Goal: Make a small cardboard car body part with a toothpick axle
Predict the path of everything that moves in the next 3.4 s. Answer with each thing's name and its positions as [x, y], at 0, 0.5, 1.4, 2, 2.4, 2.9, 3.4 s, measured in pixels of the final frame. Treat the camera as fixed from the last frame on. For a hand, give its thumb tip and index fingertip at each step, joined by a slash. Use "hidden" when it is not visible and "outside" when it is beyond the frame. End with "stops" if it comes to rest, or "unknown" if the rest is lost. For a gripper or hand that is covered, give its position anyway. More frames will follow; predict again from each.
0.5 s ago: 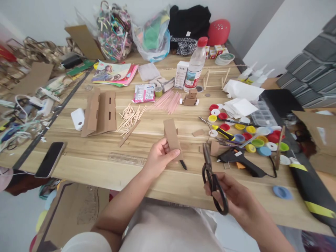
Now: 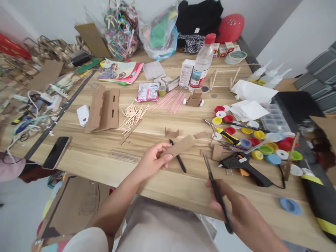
small folded cardboard piece: [172, 133] [172, 133] [166, 131] [164, 132] [164, 132] [164, 132] [167, 129]
long flat cardboard strip: [180, 147] [182, 138] [183, 126] [180, 126] [181, 126] [180, 125] [188, 141]
black scissors: [216, 190] [208, 178] [199, 178] stops
left hand: [177, 154]/[173, 148] [171, 137]/[175, 134] [168, 136]/[170, 127] [166, 136]/[169, 129] [166, 136]/[169, 129] [166, 136]/[169, 128] [165, 132]/[166, 125]
right hand: [208, 196]/[205, 191] [204, 166]/[207, 168] [173, 135]/[173, 130] [172, 134]/[171, 131] [173, 134]/[172, 131] [174, 134]/[172, 130] [187, 147]/[189, 135]

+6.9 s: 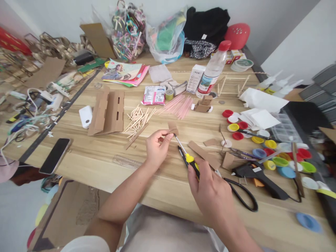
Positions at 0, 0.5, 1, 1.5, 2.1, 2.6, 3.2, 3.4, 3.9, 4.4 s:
small folded cardboard piece: [173, 130] [172, 130] [169, 129] [166, 127] [168, 128] [167, 128] [168, 129] [168, 128] stops
yellow and black screwdriver: [192, 161] [191, 162] [189, 161] [184, 157] [182, 157] [183, 155] [182, 155] [184, 155] [181, 154] [178, 153]
left hand: [174, 131]/[172, 135] [173, 132]/[172, 135] [167, 132]/[173, 133] [165, 131]/[172, 133] [164, 131]/[172, 133] [163, 131]/[171, 132] [164, 131]/[171, 132] [164, 131]/[170, 132] [163, 130]/[169, 131] [162, 129]/[167, 129]
right hand: [190, 165]/[188, 161] [190, 165]/[188, 162] [187, 157]/[180, 169] [181, 155]/[176, 165] [177, 154]/[178, 164] [179, 152]/[176, 163] [174, 155]/[180, 162] [180, 151]/[176, 163] [177, 151]/[176, 161] [175, 153]/[172, 159]

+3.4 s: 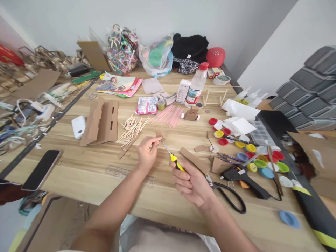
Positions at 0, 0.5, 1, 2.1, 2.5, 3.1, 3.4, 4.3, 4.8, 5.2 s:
small folded cardboard piece: [160, 136] [159, 135] [158, 135] [158, 137] [158, 137] [161, 137] [169, 141] [165, 149] [167, 144] [166, 139]
yellow and black screwdriver: [175, 161] [173, 161] [170, 159] [171, 161] [167, 160] [168, 161] [177, 169] [185, 143] [186, 142] [182, 141]
left hand: [156, 139]/[162, 139] [156, 138]/[161, 139] [154, 137]/[159, 137] [154, 137]/[161, 137] [153, 137]/[161, 137] [155, 140]/[163, 139] [160, 139]/[164, 140] [160, 141]/[161, 145] [158, 134]/[162, 131] [164, 140]/[166, 140]
right hand: [171, 158]/[169, 170] [169, 158]/[169, 168] [167, 160]/[165, 166] [165, 156]/[165, 168] [161, 159]/[165, 167] [163, 161]/[168, 168] [170, 171]/[169, 181] [170, 152]/[173, 150] [168, 145]/[172, 146] [166, 139]/[170, 145]

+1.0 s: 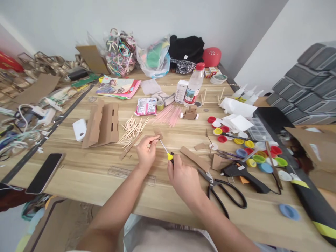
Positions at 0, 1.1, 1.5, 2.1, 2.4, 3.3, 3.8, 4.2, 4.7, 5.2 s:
small folded cardboard piece: [158, 134] [158, 137] [158, 137] [161, 137] [169, 140] [166, 148] [167, 143] [167, 139] [158, 131] [158, 131]
yellow and black screwdriver: [171, 158] [172, 159] [168, 159] [169, 159] [177, 167] [185, 142] [185, 140] [182, 139] [171, 157] [170, 157]
left hand: [155, 137]/[159, 137] [154, 137]/[161, 137] [154, 137]/[161, 137] [155, 139]/[164, 138] [161, 138]/[164, 139] [160, 140]/[161, 145] [158, 133]/[162, 131] [164, 140]/[166, 140] [157, 133]/[155, 135] [157, 134]/[155, 135]
right hand: [168, 159]/[166, 165] [166, 155]/[166, 167] [162, 158]/[166, 166] [164, 160]/[169, 167] [171, 168]/[170, 179] [170, 150]/[174, 148] [168, 143]/[172, 145] [166, 138]/[170, 144] [168, 155]/[165, 160] [166, 158]/[161, 159]

